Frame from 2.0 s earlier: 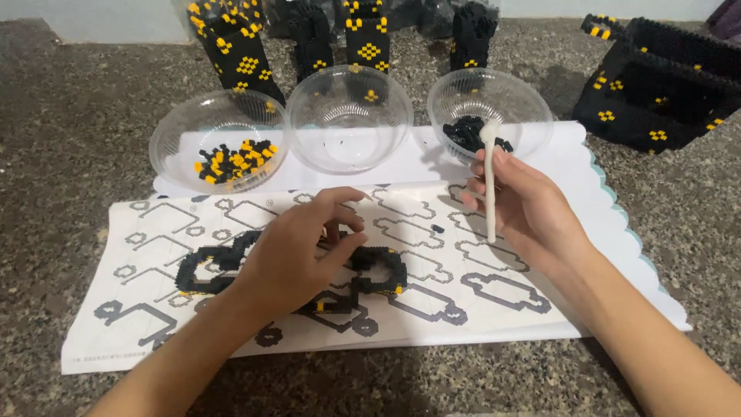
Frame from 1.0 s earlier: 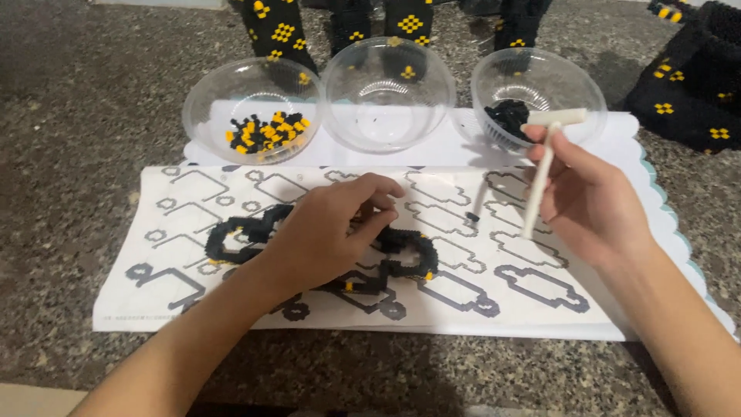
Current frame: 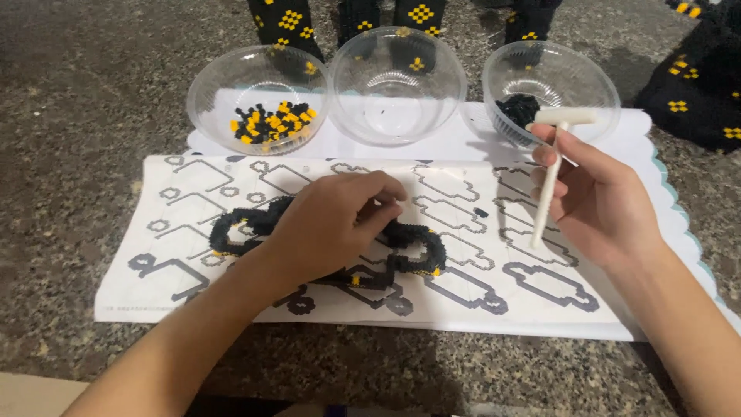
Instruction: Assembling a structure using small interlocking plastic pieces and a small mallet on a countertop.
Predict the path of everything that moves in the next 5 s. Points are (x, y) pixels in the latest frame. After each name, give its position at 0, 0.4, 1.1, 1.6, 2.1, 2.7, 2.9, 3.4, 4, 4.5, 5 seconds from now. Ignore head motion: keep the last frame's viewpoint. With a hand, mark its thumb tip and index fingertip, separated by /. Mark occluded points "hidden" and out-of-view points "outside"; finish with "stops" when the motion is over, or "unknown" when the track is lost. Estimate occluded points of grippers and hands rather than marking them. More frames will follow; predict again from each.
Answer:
small white mallet: (550, 171) (559, 172) (539, 184) (478, 227) (584, 167) (608, 162) (605, 162) (620, 158) (622, 166) (543, 202) (569, 183)
black and yellow brick frame: (331, 242) (331, 242) (330, 243) (342, 241) (436, 210) (463, 187) (463, 181) (462, 182) (452, 192) (419, 233) (405, 241)
left hand: (395, 209)/(401, 200) (293, 183)/(312, 181) (223, 265)/(258, 232) (212, 243)/(266, 234) (310, 277)/(336, 192) (314, 214)/(309, 146) (318, 199)/(303, 140) (314, 217)/(302, 153) (313, 235)/(302, 197) (314, 261)/(326, 240) (319, 239)/(323, 215)
right hand: (559, 136)/(536, 131) (558, 134)/(525, 137) (528, 152)/(505, 161) (441, 277)/(431, 218) (551, 185)/(579, 171) (585, 168)/(607, 159) (583, 167)/(607, 158) (602, 173)/(622, 154) (584, 206)/(601, 176) (516, 262)/(492, 209) (545, 223)/(550, 194)

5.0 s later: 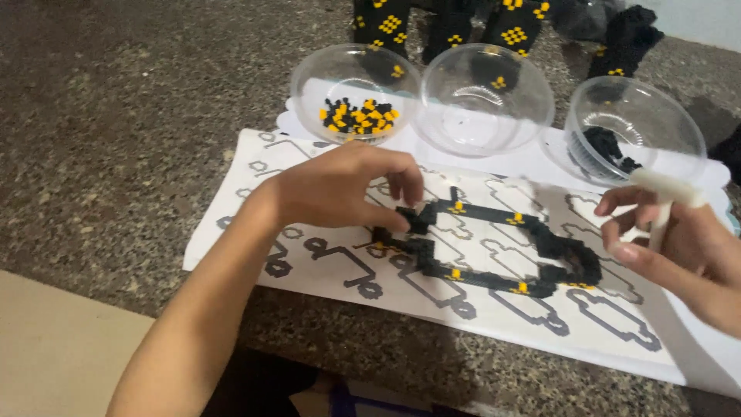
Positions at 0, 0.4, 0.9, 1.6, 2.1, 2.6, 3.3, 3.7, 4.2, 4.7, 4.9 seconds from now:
small white mallet: (661, 220) (470, 228) (445, 239) (451, 235) (477, 212) (456, 242) (471, 250) (466, 254) (486, 210) (523, 183) (706, 99)
black and yellow brick frame: (484, 248) (476, 252) (473, 246) (475, 244) (474, 243) (475, 243) (473, 245) (474, 244) (475, 243) (495, 239) (512, 241)
left hand: (406, 231)/(413, 209) (392, 248)/(408, 207) (392, 245)/(407, 208) (392, 245)/(409, 208) (394, 244)/(408, 205) (393, 250)/(403, 219) (391, 254)/(397, 224) (391, 254)/(394, 223) (392, 257)/(401, 224) (411, 234)/(424, 222) (420, 202)/(431, 181)
right hand: (625, 255)/(639, 228) (474, 243)/(450, 220) (454, 258)/(440, 250) (457, 255)/(451, 240) (482, 232)/(483, 213) (460, 254)/(446, 239) (471, 263)/(472, 263) (460, 264)/(456, 258) (492, 216)/(479, 218) (530, 196)/(506, 205) (610, 166)/(593, 159)

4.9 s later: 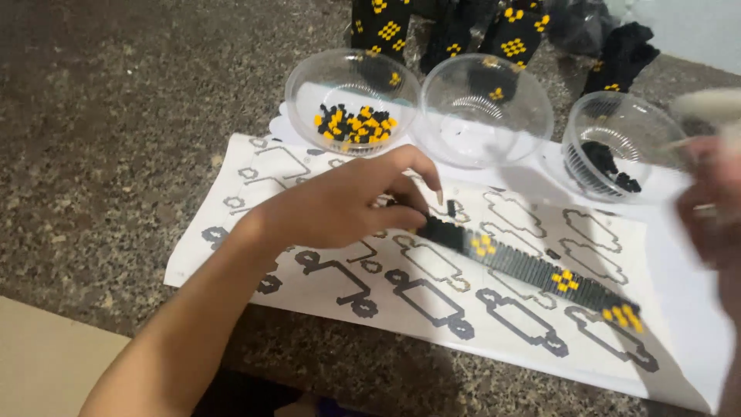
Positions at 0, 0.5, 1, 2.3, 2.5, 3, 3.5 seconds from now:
small white mallet: (716, 122) (699, 151) (479, 247) (464, 252) (466, 252) (472, 244) (603, 173)
black and yellow brick frame: (515, 263) (500, 273) (480, 273) (473, 278) (475, 278) (476, 279) (489, 275)
left hand: (419, 218)/(431, 197) (420, 168)/(428, 204) (412, 238)/(417, 212) (406, 245)/(408, 228) (405, 244)/(408, 227) (407, 245)/(407, 228) (413, 244)/(430, 216)
right hand: (615, 186)/(596, 178) (597, 227)/(589, 206) (491, 258)/(486, 256) (485, 268)/(473, 267) (481, 267)/(472, 269) (486, 261)/(478, 260) (594, 186)/(585, 185)

